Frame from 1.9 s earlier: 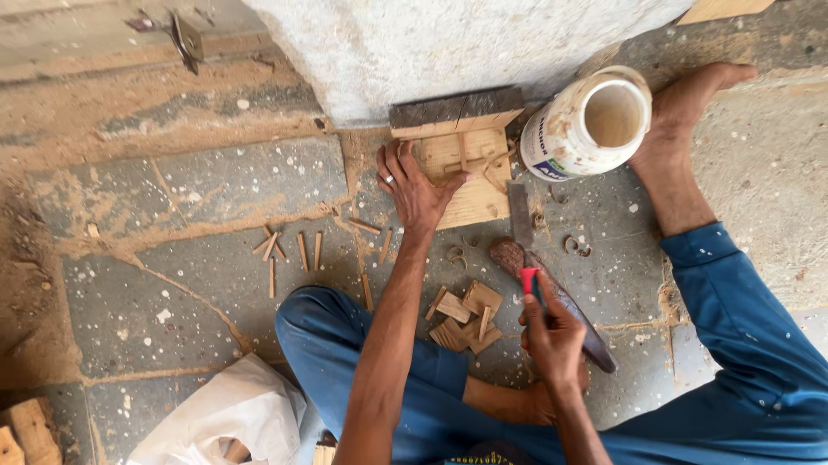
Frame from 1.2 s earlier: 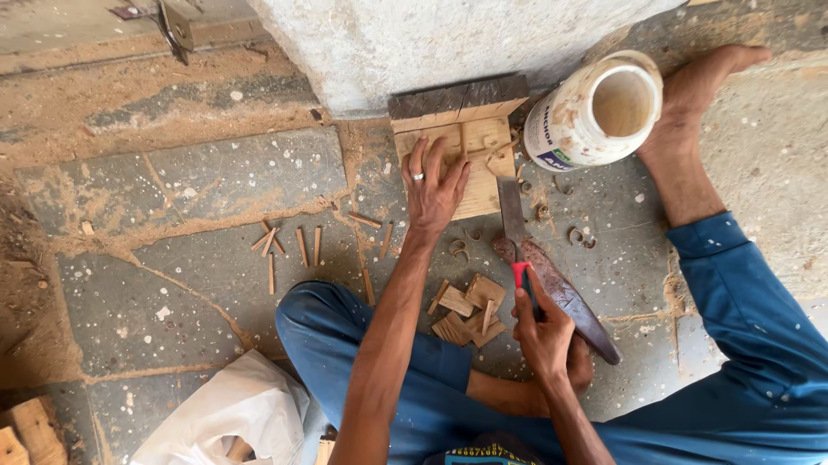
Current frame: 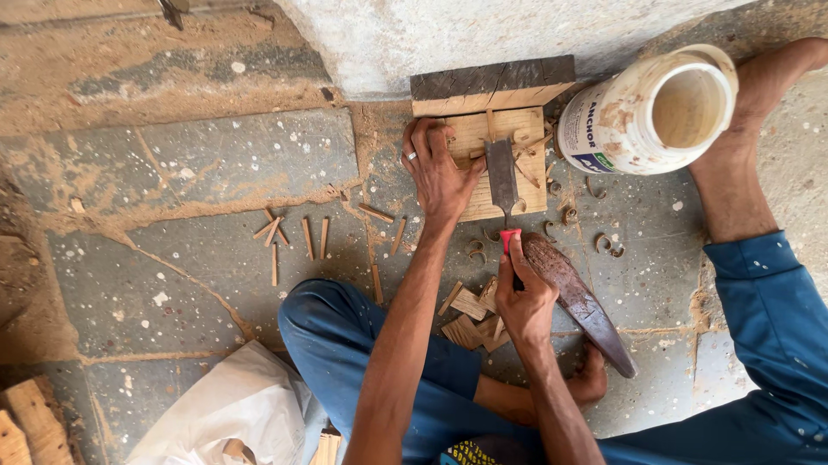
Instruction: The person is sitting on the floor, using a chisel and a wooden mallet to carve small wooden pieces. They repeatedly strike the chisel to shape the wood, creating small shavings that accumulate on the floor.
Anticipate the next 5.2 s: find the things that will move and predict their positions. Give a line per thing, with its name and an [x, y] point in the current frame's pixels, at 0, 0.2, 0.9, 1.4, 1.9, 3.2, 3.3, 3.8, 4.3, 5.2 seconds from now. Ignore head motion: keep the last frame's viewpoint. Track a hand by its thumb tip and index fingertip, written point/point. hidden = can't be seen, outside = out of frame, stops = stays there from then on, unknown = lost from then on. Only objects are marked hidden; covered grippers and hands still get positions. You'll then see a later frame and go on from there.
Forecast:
chisel with red and teal handle: [507, 222] [508, 217] [574, 245] [585, 308] [568, 271] [505, 197] [530, 203] [603, 319] [629, 303] [597, 298]
small wooden peg: [490, 125] [490, 125] [490, 125] [472, 121] [472, 125] [487, 131] [488, 131] hidden hidden [329, 225]
left hand: [485, 162]/[449, 131] [484, 163]/[449, 132] [490, 153]/[443, 115] [477, 140]/[469, 118] [476, 152]/[457, 128] [492, 158]/[436, 121] [496, 158]/[439, 120] [468, 99]/[455, 111] [410, 92]/[403, 90] [309, 174]/[338, 191]
right hand: [509, 256]/[518, 233] [507, 252]/[516, 229] [576, 293]/[590, 264] [584, 350]/[593, 325] [570, 316]/[583, 289] [504, 234]/[516, 210] [529, 244]/[542, 216] [606, 362]/[613, 336] [629, 347]/[633, 318] [600, 339]/[605, 313]

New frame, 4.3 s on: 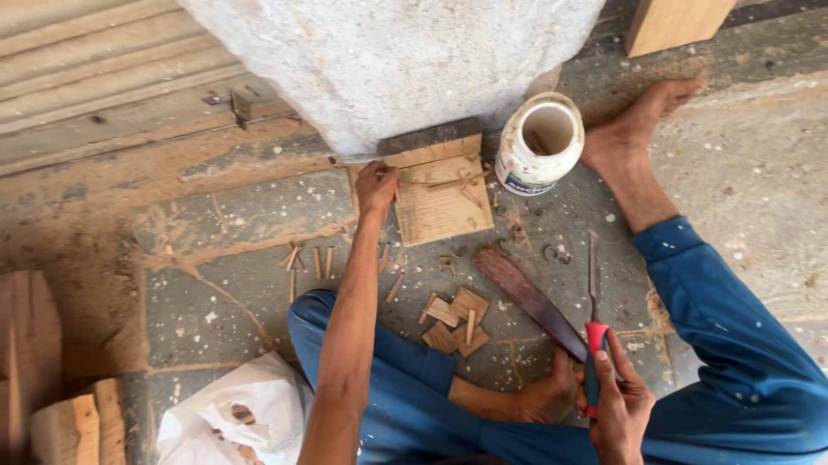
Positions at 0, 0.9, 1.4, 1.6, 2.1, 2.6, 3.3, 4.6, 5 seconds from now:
chisel with red and teal handle: [595, 315] [570, 316] [561, 319] [557, 323] [557, 298] [581, 334] [586, 329] [577, 327] [572, 327]
small wooden peg: hidden [343, 268] [330, 261] [325, 263] [309, 268] stops
left hand: [400, 163]/[396, 163] [326, 226]/[352, 243] [291, 229]/[336, 230] [272, 227]/[290, 233] [332, 372]/[313, 357] [417, 454]/[421, 429] [386, 290]/[386, 285] [398, 279]/[402, 275] [397, 277]/[400, 275]
right hand: [599, 356]/[604, 331] [576, 353]/[582, 331] [572, 357]/[575, 330] [571, 360]/[573, 333] [557, 357]/[549, 323] [582, 395]/[570, 357] [583, 386]/[574, 355] [576, 381]/[566, 351] [573, 380]/[562, 350]

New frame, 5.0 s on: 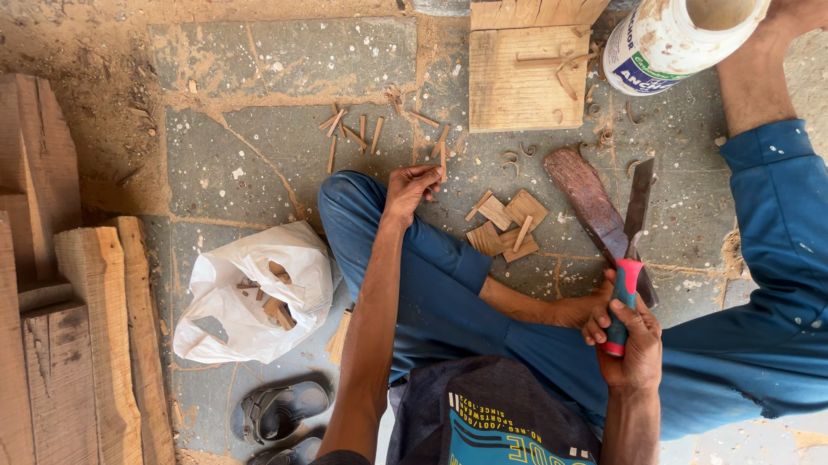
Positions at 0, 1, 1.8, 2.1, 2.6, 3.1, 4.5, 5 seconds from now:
chisel with red and teal handle: [631, 252] [631, 251] [623, 248] [624, 255] [621, 252] [626, 255] [607, 248] [594, 256]
small wooden peg: [442, 159] [415, 146] [363, 134] stops
small wooden peg: [477, 205] [477, 205] [477, 205] [477, 205] [483, 200] [473, 198] [494, 96] [524, 51]
small wooden peg: [423, 119] [423, 119] [424, 120] [436, 138] [453, 167] [453, 167] hidden hidden
left hand: [442, 167]/[444, 167] [414, 161]/[418, 155] [437, 148]/[429, 114] [431, 140]/[433, 126] [476, 214]/[471, 204] [456, 187]/[455, 180] [495, 105]/[489, 94] [525, 64]/[523, 62]
right hand: [617, 303]/[610, 273] [617, 303]/[609, 272] [613, 299]/[605, 271] [612, 305]/[606, 277] [608, 304]/[600, 276] [613, 305]/[606, 275] [598, 298]/[591, 272] [585, 309]/[592, 281]

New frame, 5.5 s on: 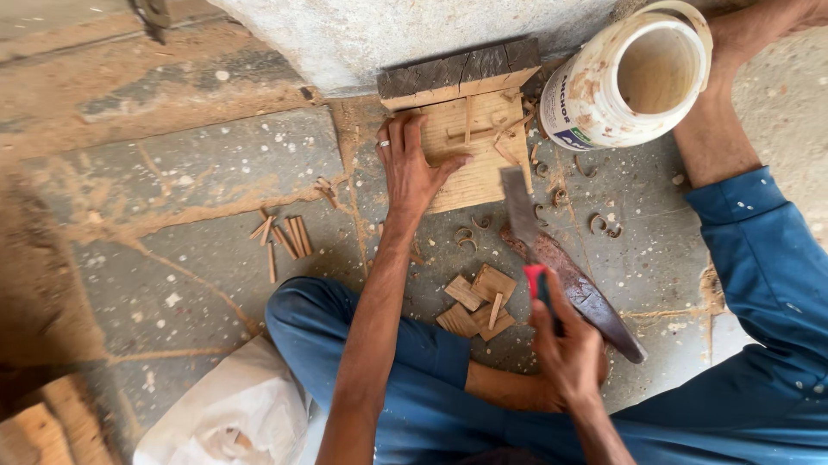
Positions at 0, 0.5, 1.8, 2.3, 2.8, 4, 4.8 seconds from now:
chisel with red and teal handle: [532, 256] [516, 232] [504, 195] [564, 212] [604, 296] [625, 309] [614, 306]
small wooden peg: [467, 120] [467, 120] [467, 120] [467, 120] [475, 111] [276, 207] [276, 207]
small wooden peg: [494, 310] [494, 310] [494, 310] [494, 310] [494, 310] [500, 280] [479, 265]
left hand: [471, 165]/[422, 120] [491, 156]/[439, 107] [488, 153]/[436, 104] [494, 166]/[439, 109] [470, 106]/[467, 107] [504, 275]/[498, 269] [480, 272]/[477, 249]
right hand: [539, 308]/[553, 276] [514, 277]/[527, 250] [501, 236]/[510, 208] [567, 264]/[582, 236] [605, 343]/[616, 315] [634, 361]/[640, 324] [623, 355]/[628, 319]

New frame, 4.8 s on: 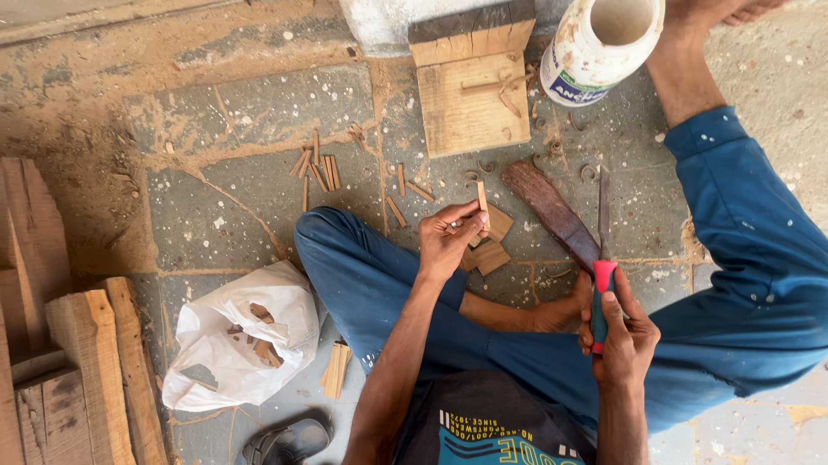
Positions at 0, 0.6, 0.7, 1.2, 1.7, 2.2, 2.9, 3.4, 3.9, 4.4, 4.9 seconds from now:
chisel with red and teal handle: [603, 254] [594, 252] [595, 251] [565, 235] [545, 219] [552, 219] [557, 221] [534, 204] [520, 190] [509, 187] [510, 191]
small wooden peg: [483, 204] [468, 79] [469, 81] [474, 99] [486, 96] [485, 89] [475, 83] stops
left hand: [484, 218]/[483, 199] [470, 90]/[468, 86] [472, 95]/[469, 91] [470, 130]/[446, 106] [490, 132]/[484, 97] [493, 129]/[488, 113] [492, 131]/[475, 109] [492, 131]/[454, 97] [498, 130]/[453, 93] [487, 130]/[453, 93] [492, 131]/[455, 92]
right hand: [609, 296]/[617, 269] [600, 293]/[607, 269] [600, 293]/[607, 269] [572, 278]/[581, 255] [550, 261]/[561, 238] [559, 259]/[569, 238] [561, 259]/[571, 239] [536, 244]/[548, 223] [519, 227]/[533, 208] [509, 223]/[520, 202] [509, 227]/[519, 206]

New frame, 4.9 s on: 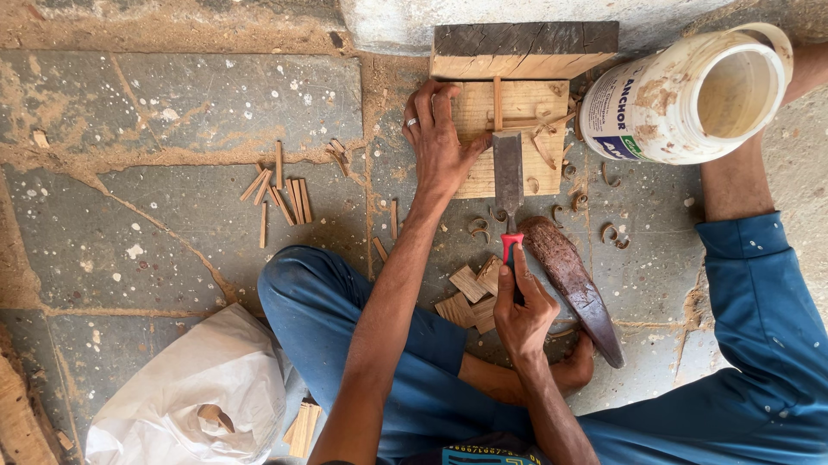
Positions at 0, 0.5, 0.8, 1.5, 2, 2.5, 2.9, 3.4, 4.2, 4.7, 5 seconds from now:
chisel with red and teal handle: [511, 226] [509, 225] [507, 215] [530, 225] [509, 208] [520, 175] [588, 263] [566, 264] [533, 239] [515, 224] [547, 233]
left hand: [489, 141]/[455, 90] [487, 141]/[455, 90] [490, 141]/[456, 90] [507, 146]/[458, 91] [490, 142]/[458, 90] [501, 137]/[457, 84] [495, 126]/[487, 113] [485, 129]/[461, 104] [493, 135]/[448, 88] [493, 138]/[451, 93] [487, 147]/[466, 100]
right hand: [506, 269]/[520, 246] [503, 266]/[516, 242] [502, 252]/[514, 228] [525, 271]/[539, 250] [508, 247]/[519, 226] [513, 218]/[526, 192] [585, 312]/[595, 285] [564, 309]/[574, 283] [531, 284]/[546, 261] [517, 264]/[530, 243] [539, 277]/[556, 253]

